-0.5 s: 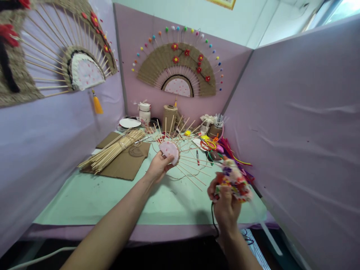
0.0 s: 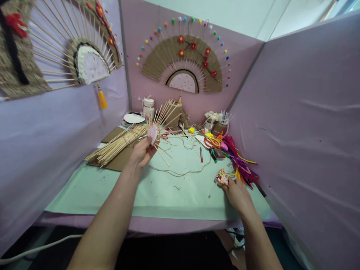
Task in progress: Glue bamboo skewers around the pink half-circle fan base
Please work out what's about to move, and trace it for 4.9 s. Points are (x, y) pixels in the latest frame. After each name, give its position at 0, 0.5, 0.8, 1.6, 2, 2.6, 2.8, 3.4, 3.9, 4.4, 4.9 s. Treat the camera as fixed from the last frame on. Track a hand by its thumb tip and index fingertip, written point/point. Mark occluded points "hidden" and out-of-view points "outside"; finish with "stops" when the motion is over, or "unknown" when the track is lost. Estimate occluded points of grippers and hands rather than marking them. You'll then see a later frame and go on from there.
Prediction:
pink half-circle fan base with bamboo skewers: (153, 135) (159, 138) (158, 138) (173, 144) (175, 145) (176, 147) (177, 147) (177, 147) (170, 144) (166, 143) (171, 145)
strand of jute twine: (181, 175) (188, 173) (185, 157) (189, 152) (189, 152) (191, 151) (191, 151) (191, 153) (186, 155) (196, 164) (194, 159)
left hand: (153, 135)/(154, 134) (158, 137)/(157, 135) (159, 138)/(159, 137) (175, 153)/(176, 149) (177, 159)/(177, 151) (178, 161)/(178, 152) (178, 161)/(178, 152) (177, 162)/(178, 153) (174, 156)/(172, 148) (172, 153)/(169, 145) (175, 154)/(171, 146)
right hand: (225, 182)/(228, 178) (162, 171)/(162, 172) (189, 156)/(187, 154) (192, 150)/(189, 154) (192, 151)/(189, 154) (191, 149)/(190, 153) (191, 150)/(189, 154) (188, 152)/(190, 154) (190, 160)/(181, 158) (194, 164)/(196, 164) (191, 158)/(195, 158)

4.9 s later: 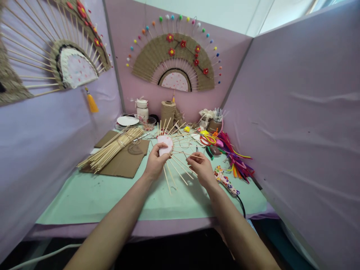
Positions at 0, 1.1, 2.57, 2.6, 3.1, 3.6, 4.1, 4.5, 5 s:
pink half-circle fan base with bamboo skewers: (165, 146) (173, 150) (175, 152) (175, 152) (175, 153) (175, 151) (174, 153) (168, 149) (166, 148)
strand of jute twine: (187, 159) (183, 156) (183, 158) (183, 158) (183, 158) (182, 158) (183, 160) (188, 158) (203, 154)
left hand: (170, 154)/(166, 147) (171, 154)/(172, 150) (179, 161)/(175, 154) (179, 161)/(175, 153) (175, 157)/(174, 153) (177, 163)/(174, 154) (177, 162)/(173, 155) (172, 157)/(169, 151) (169, 156)/(166, 150)
right hand: (186, 158)/(191, 158) (181, 156)/(179, 152) (181, 159)/(183, 159) (180, 159)/(183, 160) (180, 158)/(183, 159) (179, 160)/(181, 160) (183, 158)/(184, 159) (187, 158)/(190, 154) (204, 153)/(207, 154)

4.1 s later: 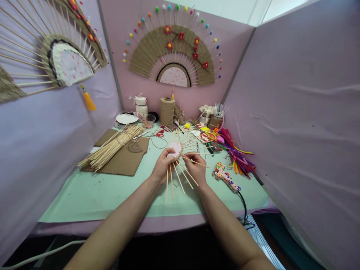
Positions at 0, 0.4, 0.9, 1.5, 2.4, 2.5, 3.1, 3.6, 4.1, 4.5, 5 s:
pink half-circle fan base with bamboo skewers: (174, 150) (168, 146) (165, 145) (173, 146) (171, 146) (172, 145) (170, 149) (169, 151) (170, 150) (168, 151) (169, 146)
strand of jute twine: (183, 157) (188, 155) (204, 151) (184, 151) (178, 151) (178, 150) (179, 150) (176, 154) (175, 153) (178, 151) (184, 148)
left hand: (177, 159)/(173, 152) (172, 155)/(169, 148) (169, 153)/(166, 147) (172, 156)/(170, 149) (172, 153)/(168, 147) (174, 154)/(170, 148) (170, 152)/(168, 147) (169, 151)/(167, 147) (171, 152)/(169, 147) (168, 149)/(169, 148) (172, 151)/(168, 148)
right hand: (183, 155)/(184, 157) (187, 155)/(190, 151) (204, 150)/(207, 151) (182, 149)/(182, 152) (178, 151)/(177, 151) (178, 152)/(177, 151) (179, 153)/(184, 149) (176, 158)/(177, 153) (177, 161)/(175, 158) (181, 160)/(181, 156) (183, 153)/(187, 145)

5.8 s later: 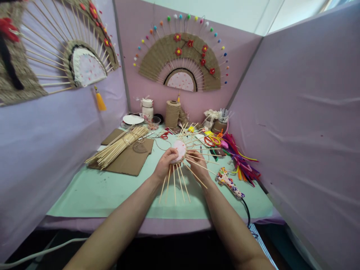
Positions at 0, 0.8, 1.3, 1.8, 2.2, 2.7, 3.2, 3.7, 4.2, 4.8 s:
pink half-circle fan base with bamboo skewers: (178, 151) (170, 151) (164, 145) (168, 150) (170, 151) (169, 151) (171, 151) (170, 151) (172, 153) (171, 149)
strand of jute twine: (188, 154) (183, 155) (202, 155) (182, 147) (182, 147) (186, 146) (185, 148) (183, 147) (184, 149) (194, 154)
left hand: (179, 155)/(176, 155) (170, 149)/(170, 149) (172, 147)/(163, 140) (176, 151)/(170, 146) (179, 154)/(174, 149) (177, 152)/(172, 148) (179, 154)/(174, 149) (176, 152)/(173, 148) (180, 156)/(176, 151) (177, 150)/(174, 145)
right hand: (184, 156)/(187, 154) (184, 160)/(182, 155) (206, 149)/(207, 147) (180, 156)/(179, 146) (181, 156)/(180, 145) (182, 159)/(187, 144) (182, 158)/(186, 147) (181, 159)/(185, 149) (181, 159)/(182, 147) (191, 162)/(194, 155)

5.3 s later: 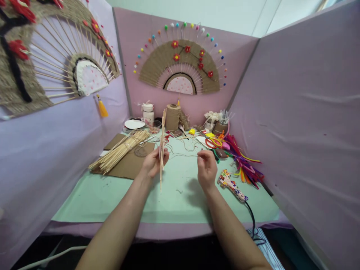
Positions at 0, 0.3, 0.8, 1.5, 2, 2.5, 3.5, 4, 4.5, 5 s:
pink half-circle fan base with bamboo skewers: (161, 150) (178, 156) (177, 157) (169, 153) (168, 154) (169, 154) (174, 155) (179, 158) (172, 155) (170, 153)
strand of jute twine: (194, 155) (187, 154) (187, 154) (200, 156) (203, 154) (206, 151) (193, 157) (190, 159) (195, 159) (190, 153)
left hand: (162, 148)/(165, 143) (178, 159)/(180, 152) (178, 158)/(181, 153) (175, 151)/(167, 145) (173, 151)/(166, 145) (176, 153)/(167, 146) (175, 150)/(172, 145) (181, 154)/(179, 150) (174, 151)/(175, 148) (174, 150)/(171, 148)
right hand: (200, 158)/(199, 155) (186, 156)/(187, 151) (188, 155)/(189, 157) (203, 155)/(206, 152) (204, 154)/(209, 150) (208, 152)/(211, 148) (192, 156)/(194, 154) (188, 159)/(189, 159) (201, 160)/(198, 155) (229, 185)/(230, 175)

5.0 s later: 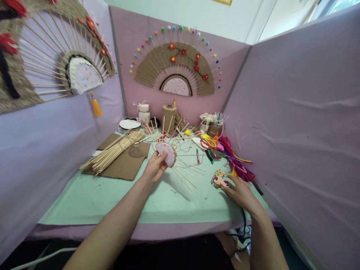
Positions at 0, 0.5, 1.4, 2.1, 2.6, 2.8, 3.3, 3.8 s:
pink half-circle fan base with bamboo skewers: (165, 154) (162, 152) (173, 159) stops
floral-patterned hot glue gun: (222, 181) (223, 179) (197, 167) stops
left hand: (169, 151)/(166, 148) (165, 150)/(162, 148) (180, 161)/(177, 154) (180, 160)/(179, 155) (180, 161)/(179, 155) (180, 161)/(179, 155) (179, 160)/(176, 154) (179, 160)/(176, 154)
right hand: (222, 185)/(224, 175) (223, 184)/(224, 180) (194, 170)/(189, 171) stops

